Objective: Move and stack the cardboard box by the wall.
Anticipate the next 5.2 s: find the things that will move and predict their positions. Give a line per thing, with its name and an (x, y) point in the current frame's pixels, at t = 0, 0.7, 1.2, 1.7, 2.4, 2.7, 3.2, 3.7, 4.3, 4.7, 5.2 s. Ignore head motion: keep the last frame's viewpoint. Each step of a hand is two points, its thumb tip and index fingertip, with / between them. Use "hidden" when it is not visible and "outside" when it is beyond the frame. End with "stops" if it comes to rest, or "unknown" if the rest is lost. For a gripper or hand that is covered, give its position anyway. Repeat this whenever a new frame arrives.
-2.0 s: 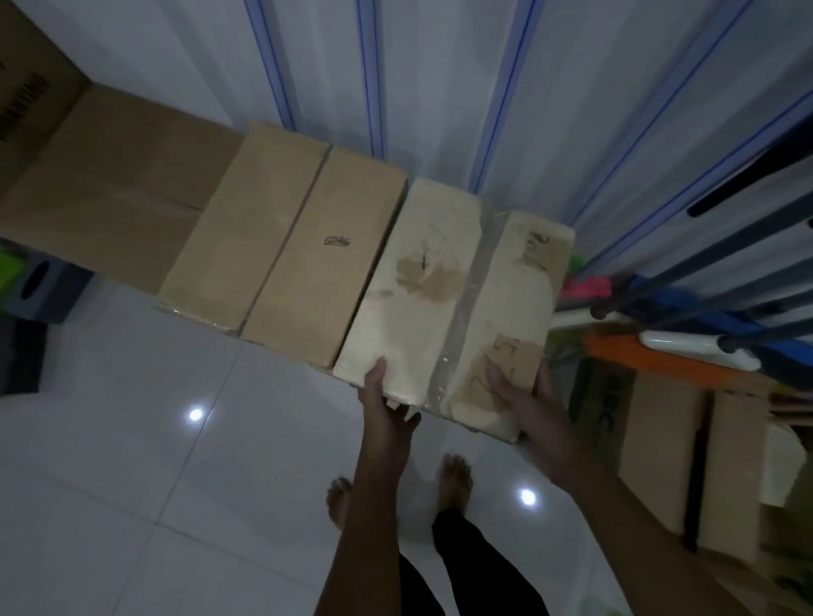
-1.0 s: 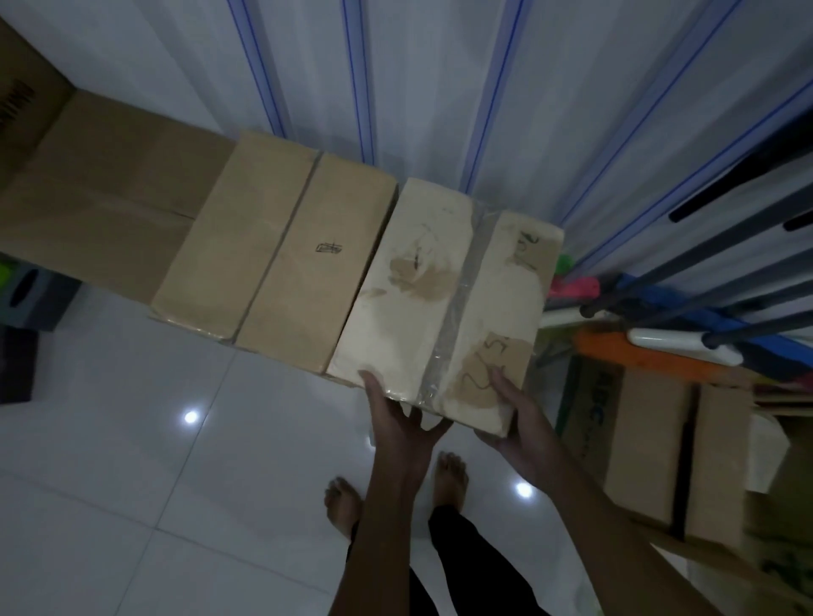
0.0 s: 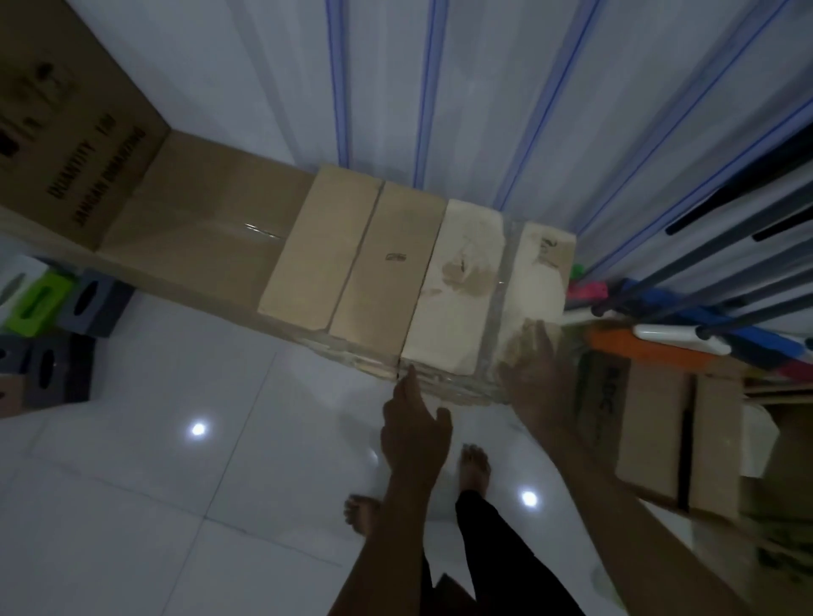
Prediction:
left hand: (442, 407)/(408, 367) outside outside outside outside outside outside outside outside outside outside
right hand: (496, 362)/(523, 332) outside outside outside outside outside outside outside outside outside outside

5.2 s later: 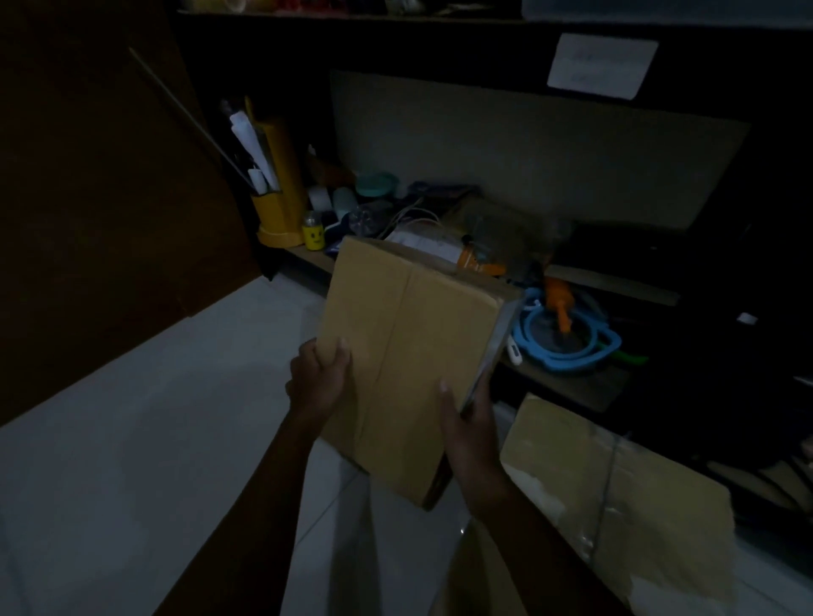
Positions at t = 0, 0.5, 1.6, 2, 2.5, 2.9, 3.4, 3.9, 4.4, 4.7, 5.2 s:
small brown box with shipping labels: (409, 366) (303, 388) (231, 405) (178, 335) hidden hidden hidden hidden hidden hidden hidden
left hand: (345, 334)/(320, 339) (214, 390)/(195, 387) (113, 392)/(125, 389) outside unknown
right hand: (441, 374)/(485, 357) (343, 410)/(360, 370) (235, 353)/(274, 344) (195, 231)/(225, 249) unknown

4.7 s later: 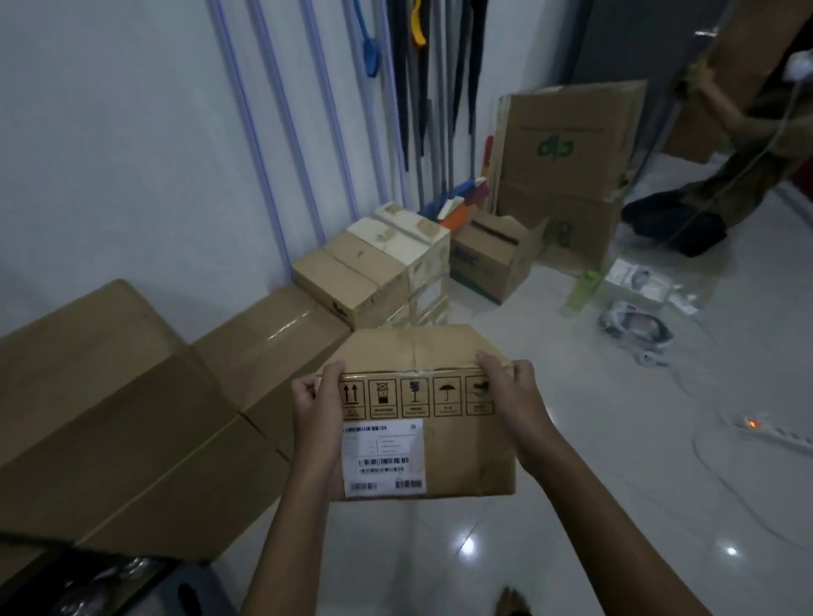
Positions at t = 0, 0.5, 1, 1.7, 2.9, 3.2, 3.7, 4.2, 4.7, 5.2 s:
small brown box with shipping labels: (419, 417) (437, 285) (360, 204) (347, 215) hidden hidden hidden hidden hidden hidden
left hand: (339, 365)/(335, 379) (372, 285)/(378, 292) (337, 248)/(320, 240) (338, 255)/(315, 256) (236, 615)/outside outside unknown
right hand: (484, 351)/(491, 366) (473, 245)/(463, 248) (405, 205)/(399, 196) (385, 226)/(385, 216) (224, 540)/(171, 538) outside outside unknown

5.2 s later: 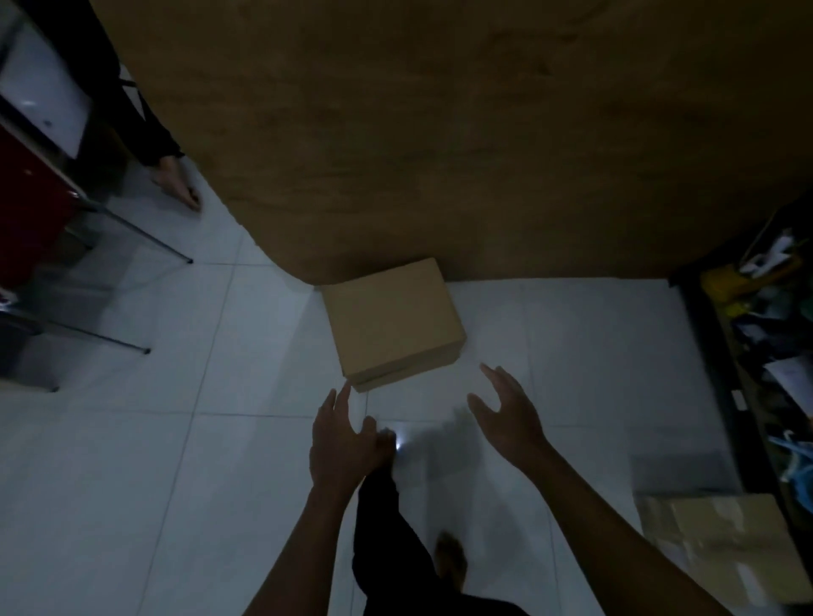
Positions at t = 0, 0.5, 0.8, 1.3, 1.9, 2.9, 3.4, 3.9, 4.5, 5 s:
large plain brown cardboard box: (393, 323) (393, 323) (393, 323) (396, 337) (469, 409) outside hidden hidden hidden hidden
left hand: (369, 419)/(344, 385) (358, 347)/(335, 328) (372, 358)/(337, 350) (361, 338)/(337, 333) (415, 376)/(376, 354) outside unknown
right hand: (470, 396)/(482, 366) (435, 324)/(448, 311) (444, 337)/(469, 328) (458, 327)/(470, 323) (633, 422)/(653, 402) unknown

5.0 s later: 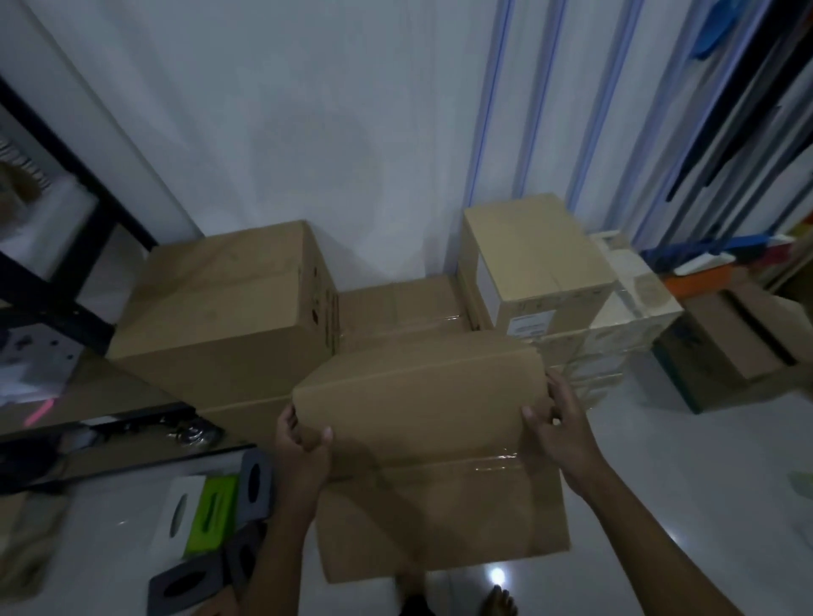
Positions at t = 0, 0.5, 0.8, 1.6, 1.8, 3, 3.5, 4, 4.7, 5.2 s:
large plain brown cardboard box: (432, 455) (412, 413) (425, 407) (413, 351) (415, 338) (400, 302) stops
left hand: (325, 429)/(294, 405) (310, 363)/(283, 344) (323, 353)/(296, 333) (342, 319)/(352, 298) (374, 342)/(370, 314) (339, 360)/(323, 328) (192, 565)/(148, 551) outside outside outside
right hand: (524, 410)/(536, 367) (491, 339)/(501, 308) (505, 328)/(510, 305) (411, 437)/(408, 347) (432, 403)/(413, 331) (372, 328)/(368, 299) (220, 500)/(195, 457) outside outside outside

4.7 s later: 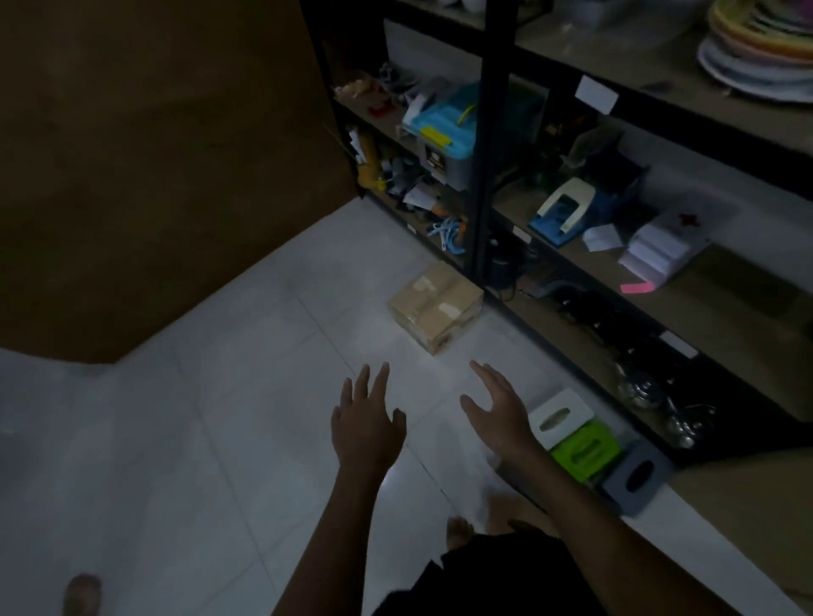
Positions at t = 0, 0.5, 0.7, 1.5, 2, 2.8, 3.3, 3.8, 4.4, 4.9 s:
small worn taped box with handwriting: (436, 306) (436, 306) (436, 306) (436, 306) (433, 299) (418, 277) (468, 380) outside hidden hidden
left hand: (398, 410)/(381, 361) (350, 292)/(352, 263) (346, 273)/(352, 244) (400, 306)/(396, 292) (409, 299)/(401, 290) (400, 218)/(404, 212) (427, 323)/(451, 289) outside unknown
right hand: (463, 398)/(470, 363) (404, 310)/(423, 293) (392, 297)/(414, 283) (426, 328)/(442, 325) (432, 323)/(434, 327) (439, 281)/(461, 271) (484, 442)/(528, 440) unknown

